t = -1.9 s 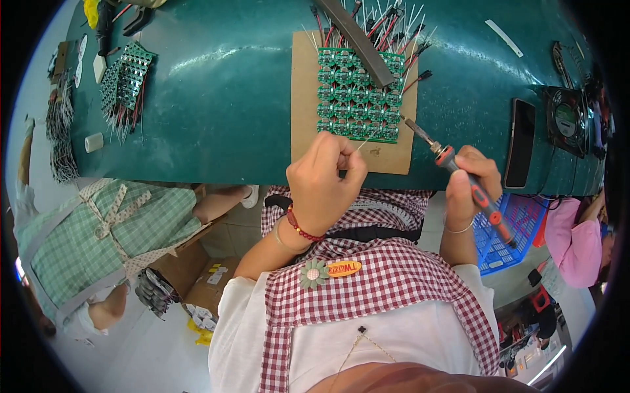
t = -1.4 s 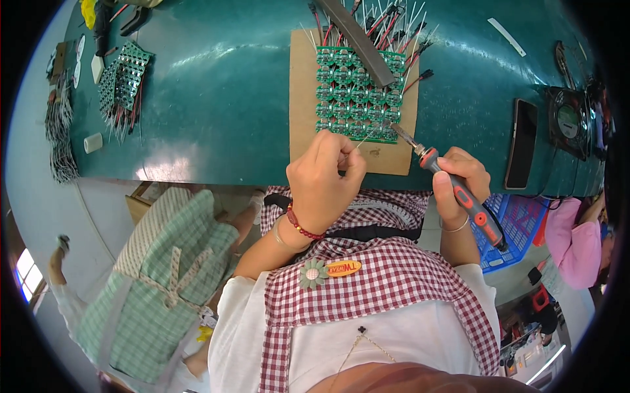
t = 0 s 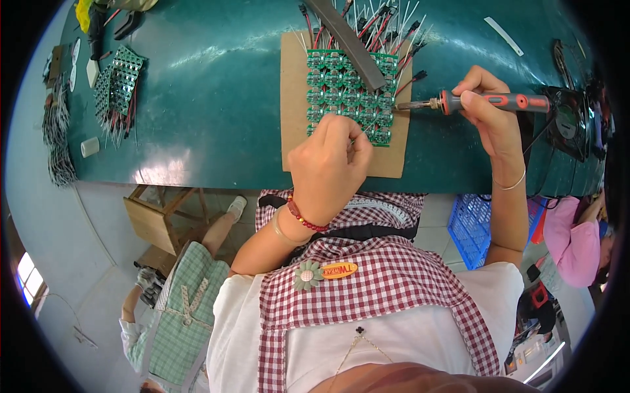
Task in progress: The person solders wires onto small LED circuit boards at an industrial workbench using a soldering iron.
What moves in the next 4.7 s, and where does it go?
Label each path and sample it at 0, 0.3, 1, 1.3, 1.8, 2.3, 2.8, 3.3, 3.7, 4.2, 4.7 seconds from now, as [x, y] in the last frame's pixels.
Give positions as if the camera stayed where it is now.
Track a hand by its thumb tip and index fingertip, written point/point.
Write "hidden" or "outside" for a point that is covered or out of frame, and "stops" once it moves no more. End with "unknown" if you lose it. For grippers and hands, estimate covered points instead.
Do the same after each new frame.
gray and red soldering iron: [472, 101] [479, 101] [463, 96] [462, 92] [469, 96] [452, 99] [455, 97] [464, 101] [438, 96] [437, 96] [428, 91]
thin silver solder wire: [360, 136] [361, 133] [356, 125] [358, 123] [355, 124] [349, 117] [348, 115] [343, 108] [337, 111] [342, 108] [319, 110]
left hand: [357, 136]/[352, 137] [353, 134]/[350, 137] [347, 133]/[340, 136] [346, 126]/[344, 130] [346, 132]/[339, 135] [340, 123]/[335, 127] [341, 126]/[333, 129] [337, 120]/[328, 123] [330, 120]/[323, 124] [333, 115]/[327, 117] [309, 117]/[302, 117]
right hand: [465, 93]/[462, 96] [471, 93]/[470, 97] [452, 89]/[451, 94] [446, 90]/[448, 90] [456, 95]/[455, 91] [434, 98]/[436, 96] [441, 97]/[439, 93] [456, 99]/[452, 94] [423, 94]/[422, 91] [422, 96]/[420, 93] [411, 92]/[409, 87]

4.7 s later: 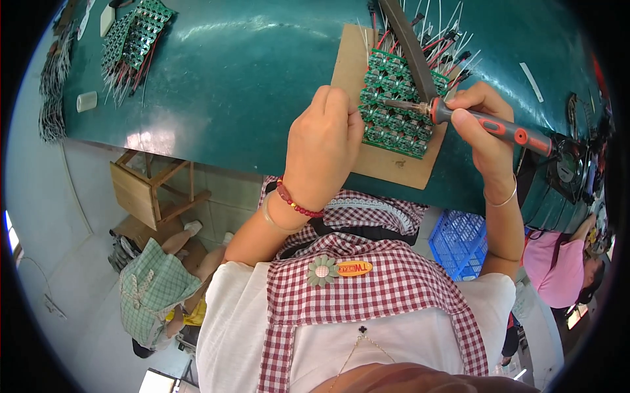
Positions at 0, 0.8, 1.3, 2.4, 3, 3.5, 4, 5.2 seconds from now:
gray and red soldering iron: [469, 117] [481, 119] [439, 168] [439, 176] [456, 185] [444, 187] [455, 189] [453, 189]
thin silver solder wire: [361, 108] [356, 107] [352, 110] [368, 112] [374, 118] [388, 118] [388, 119] [404, 120]
left hand: [349, 112]/[345, 111] [345, 112]/[339, 109] [340, 114]/[333, 115] [360, 116]/[352, 119] [363, 126]/[357, 121] [376, 124]/[372, 122] [377, 125]/[374, 124] [394, 123]/[390, 122]
right hand: [455, 114]/[452, 108] [475, 115]/[470, 108] [419, 165]/[433, 149] [424, 167]/[434, 154] [445, 173]/[457, 165] [428, 173]/[437, 165] [444, 177]/[456, 168] [439, 176]/[447, 171]

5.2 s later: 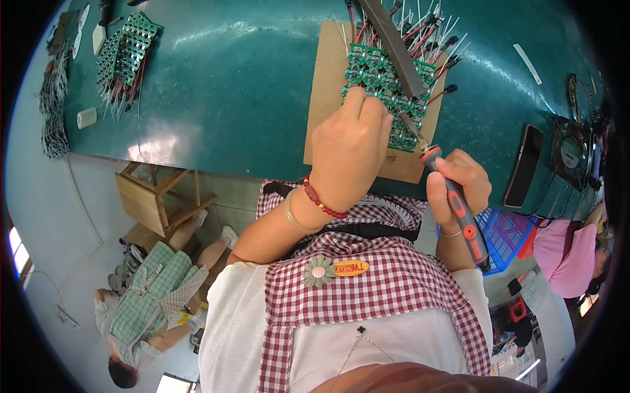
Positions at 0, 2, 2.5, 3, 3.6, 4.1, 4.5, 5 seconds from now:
gray and red soldering iron: [448, 183] [473, 185] [516, 129] [496, 112] [500, 112] [517, 114] [505, 122] [477, 157]
thin silver solder wire: [393, 113] [402, 116] [408, 114] [412, 111] [412, 111] [400, 109] stops
left hand: [383, 117]/[378, 117] [390, 119]/[385, 118] [399, 118]/[388, 119] [402, 116]/[393, 115] [403, 116]/[392, 115] [392, 114]/[385, 113] [391, 115]/[381, 116] [391, 115]/[380, 118]
right hand: [433, 170]/[441, 163] [458, 176]/[468, 167] [509, 121]/[506, 114] [491, 105]/[489, 105] [491, 111]/[488, 106] [513, 116]/[510, 108] [493, 117]/[493, 113] [463, 143]/[470, 139]

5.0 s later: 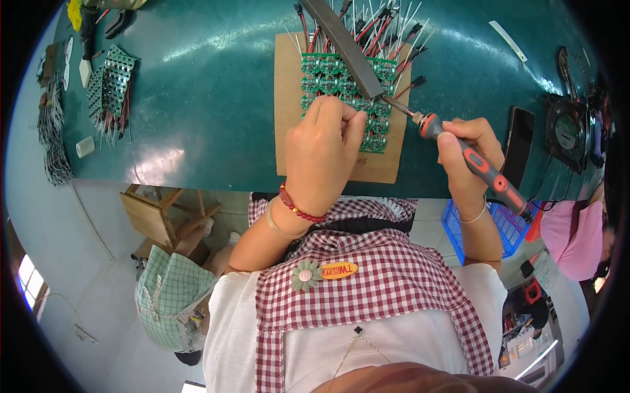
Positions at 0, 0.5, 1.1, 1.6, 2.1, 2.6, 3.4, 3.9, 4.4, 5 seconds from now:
gray and red soldering iron: [456, 147] [456, 165] [452, 166] [497, 91] [479, 76] [487, 75] [502, 77] [480, 124] [462, 138] [458, 148]
thin silver solder wire: [367, 111] [366, 106] [366, 105] [381, 104] [391, 93] [393, 92] [385, 91] [374, 84] [382, 85] [381, 85]
left hand: [360, 115]/[348, 119] [358, 111]/[348, 116] [357, 110]/[350, 112] [371, 109]/[360, 113] [378, 100]/[370, 104] [383, 105]/[370, 103] [373, 100]/[361, 96] [364, 91]/[356, 85] [371, 90]/[364, 90] [368, 90]/[362, 85]
right hand: [439, 135]/[446, 129] [439, 154]/[449, 146] [433, 151]/[442, 146] [495, 90]/[488, 82] [467, 70]/[466, 72] [478, 72]/[474, 72] [502, 73]/[494, 69] [464, 116]/[467, 106] [444, 127]/[450, 117] [439, 140]/[449, 126]

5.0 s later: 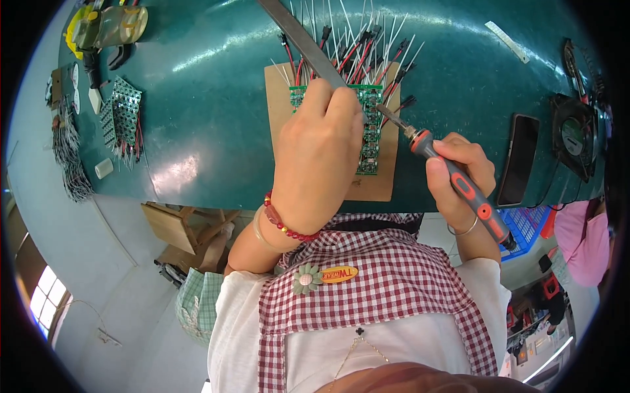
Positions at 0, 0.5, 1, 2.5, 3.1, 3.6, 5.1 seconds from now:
gray and red soldering iron: [447, 168] [473, 155] [423, 193] [397, 200] [408, 194] [403, 198] [405, 199]
thin silver solder wire: [366, 110] [333, 108] [322, 140] [346, 132] [348, 130] [348, 130] hidden
left hand: [354, 116]/[347, 113] [324, 118]/[313, 115] [314, 146]/[307, 148] [337, 136]/[333, 137] stops
right hand: [428, 160]/[437, 147] [465, 172]/[473, 140] [406, 184]/[415, 170] [385, 184]/[390, 181] [395, 180]/[402, 176] [394, 184]/[399, 177] [395, 187]/[399, 179]

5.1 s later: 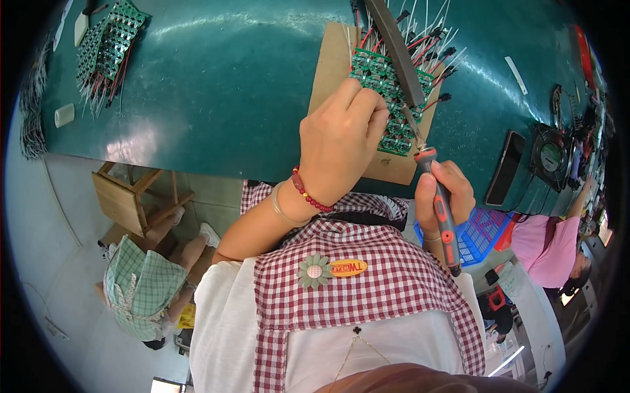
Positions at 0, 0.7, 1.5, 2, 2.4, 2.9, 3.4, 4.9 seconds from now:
gray and red soldering iron: [434, 183] [448, 174] [454, 168] [460, 169] [462, 160] [465, 160] [465, 165] [458, 175]
thin silver solder wire: hidden [387, 106] [386, 99] [387, 99] [387, 99] [388, 98] [387, 96] [381, 93]
right hand: [423, 172]/[434, 163] [433, 162]/[444, 152] [436, 154]/[443, 142] [444, 156]/[451, 144] [443, 149]/[447, 138] [445, 148]/[449, 136] [444, 155]/[449, 142] [443, 163]/[453, 152]

